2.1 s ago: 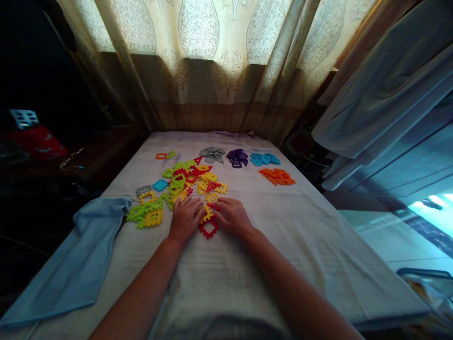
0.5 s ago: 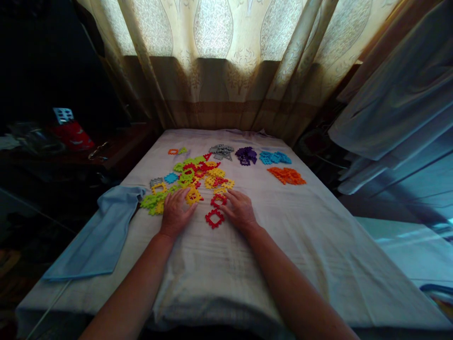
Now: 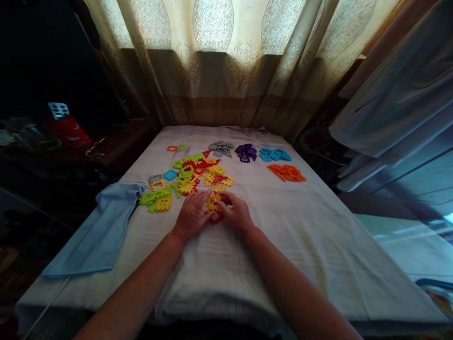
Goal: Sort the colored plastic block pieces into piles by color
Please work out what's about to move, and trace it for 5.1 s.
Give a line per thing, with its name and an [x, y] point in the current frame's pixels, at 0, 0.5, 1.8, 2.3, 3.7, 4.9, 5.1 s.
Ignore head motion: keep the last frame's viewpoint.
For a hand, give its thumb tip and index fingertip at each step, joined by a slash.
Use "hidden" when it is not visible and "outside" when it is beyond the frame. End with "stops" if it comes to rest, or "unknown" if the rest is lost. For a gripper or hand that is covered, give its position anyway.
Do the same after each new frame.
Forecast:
red square frame piece: [215, 217] [215, 213] [182, 198] stops
yellow square block piece: [214, 202] [249, 190] [248, 191] [248, 191] [248, 191] [248, 191] hidden
yellow square tile: [162, 203] [162, 203] [165, 202] [159, 187] [250, 187] [248, 189] hidden
yellow square frame piece: [219, 189] [219, 189] [219, 189] [219, 189] [219, 189] [212, 179] [229, 175]
left hand: [213, 210]/[211, 191] [219, 222]/[222, 207] [168, 203]/[170, 196] [163, 193]/[165, 186] [207, 203]/[210, 192] [204, 200]/[203, 200] [203, 201]/[203, 201]
right hand: [217, 202]/[216, 195] [253, 189]/[254, 185] [254, 190]/[251, 189] [253, 190]/[250, 188] [253, 186]/[255, 183] [216, 194]/[217, 184] [234, 186]/[237, 178]

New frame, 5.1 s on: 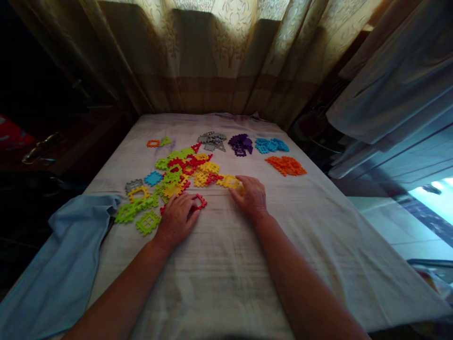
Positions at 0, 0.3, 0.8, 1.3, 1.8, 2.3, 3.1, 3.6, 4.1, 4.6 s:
yellow square frame piece: [231, 182] [251, 182] [251, 183] [251, 183] [251, 184] hidden hidden hidden hidden hidden
yellow toothed block piece: [224, 181] [224, 181] [224, 181] [224, 180] [216, 193] [228, 187] [258, 182] [259, 183] [259, 185] hidden
yellow square tile: [173, 190] [173, 190] [173, 190] [173, 190] [173, 190] [173, 190] [173, 190] [177, 191] [198, 197] [237, 175]
left hand: [198, 210]/[198, 209] [198, 211]/[198, 208] [198, 211]/[198, 210] [198, 211]/[198, 210] [198, 211]/[199, 210] [198, 212]/[199, 210] [172, 199]/[172, 193] [176, 199]/[175, 196] [195, 209]/[195, 203] [134, 193]/[136, 186]
right hand: [232, 188]/[235, 178] [252, 184]/[257, 178] [253, 185]/[256, 179] [225, 192]/[225, 182] [218, 200]/[218, 197] [230, 193]/[230, 186] [261, 181]/[260, 178] [245, 183]/[241, 177] [206, 203]/[201, 196] [245, 182]/[241, 177]

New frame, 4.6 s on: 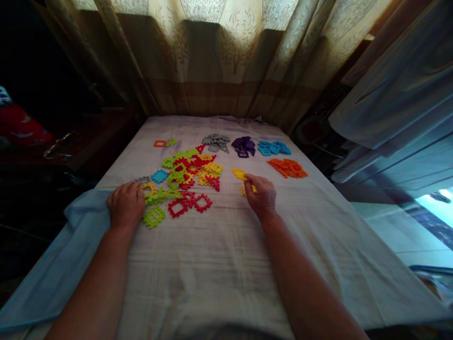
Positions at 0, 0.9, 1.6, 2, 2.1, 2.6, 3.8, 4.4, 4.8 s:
yellow square tile: [239, 175] [265, 178] [268, 185] [269, 190] [269, 190] hidden hidden hidden hidden
yellow square frame piece: [147, 189] [154, 183] [198, 201] [201, 203] [201, 203] [265, 184] hidden hidden hidden
red triangle piece: [214, 183] [214, 183] [214, 183] [214, 183] [214, 183] [214, 183] [214, 182] [201, 192] [201, 190]
left hand: [142, 189]/[144, 182] [149, 184]/[150, 176] [190, 199]/[192, 189] [194, 200]/[195, 190] [195, 201]/[196, 190] [192, 201]/[195, 190] [182, 198]/[180, 189] [199, 210]/[198, 191] [198, 209]/[199, 195]
right hand: [247, 181]/[243, 177] [269, 179]/[268, 185] [247, 181]/[248, 194] [206, 204]/[206, 201] [207, 203]/[206, 203] [270, 181]/[265, 177] [222, 187]/[219, 179] [205, 194]/[201, 190] [214, 185]/[211, 179]

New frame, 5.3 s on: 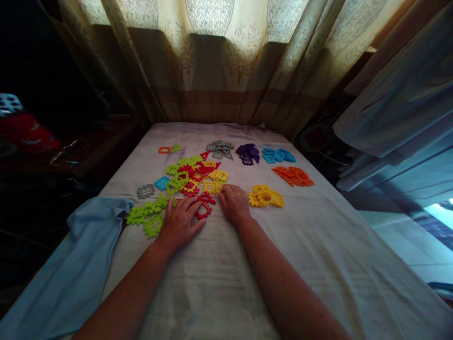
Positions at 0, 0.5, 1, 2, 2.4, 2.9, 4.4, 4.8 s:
yellow toothed block piece: [216, 187] [251, 186] [251, 187] [252, 189] hidden hidden hidden hidden
yellow square frame piece: [208, 187] [208, 187] [208, 187] [216, 192] [225, 187] [266, 181] [264, 186] hidden
yellow square tile: [219, 176] [219, 176] [219, 176] [219, 176] [219, 176] [219, 176] [221, 174] [259, 178]
right hand: [221, 193]/[221, 194] [259, 182]/[257, 183] [236, 186]/[232, 185] [216, 197]/[220, 196] [225, 187]/[228, 188] [275, 180]/[271, 180] [225, 179]/[228, 171] [257, 180]/[261, 177]

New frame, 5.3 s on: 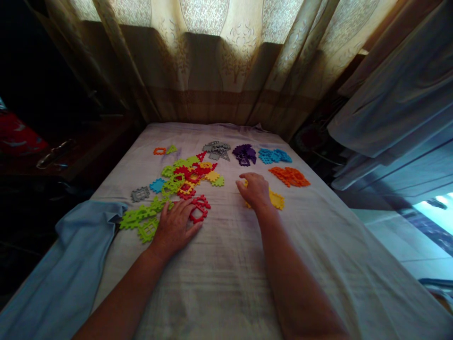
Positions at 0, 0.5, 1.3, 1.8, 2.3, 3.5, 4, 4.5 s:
yellow toothed block piece: [212, 177] [212, 176] [251, 189] [250, 183] [249, 172] [254, 174] hidden hidden
left hand: [199, 222]/[196, 206] [199, 222]/[196, 206] [198, 222]/[196, 206] [197, 221]/[196, 206] [198, 222]/[196, 206] [193, 215]/[193, 202] [175, 195]/[178, 192] [188, 191]/[190, 192]
right hand: [238, 182]/[239, 178] [211, 180]/[215, 171] [249, 197]/[254, 184] [242, 195]/[251, 181] [243, 179]/[250, 170] [234, 200]/[227, 197] [238, 195]/[231, 194] [250, 189]/[245, 187]

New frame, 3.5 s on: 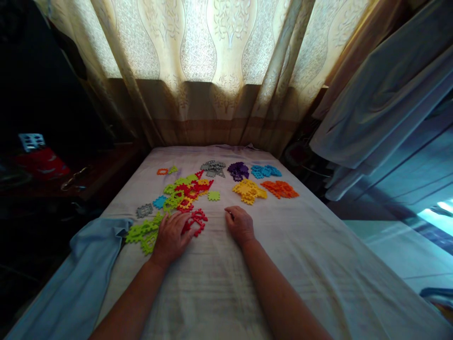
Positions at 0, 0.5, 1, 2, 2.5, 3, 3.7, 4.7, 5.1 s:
small yellow frame piece: [186, 203] [186, 203] [191, 200] [241, 193] hidden hidden hidden hidden hidden
left hand: [192, 227]/[192, 216] [176, 210]/[179, 207] [188, 206]/[189, 207] [238, 198]/[239, 194] [192, 193]/[190, 186] [180, 193]/[175, 192] [179, 188]/[178, 186] [232, 192]/[232, 190] [196, 195]/[197, 194]
right hand: [229, 213]/[223, 210] [232, 208]/[226, 207] [243, 201]/[238, 200] [262, 196]/[257, 195] [260, 196]/[256, 195] stops

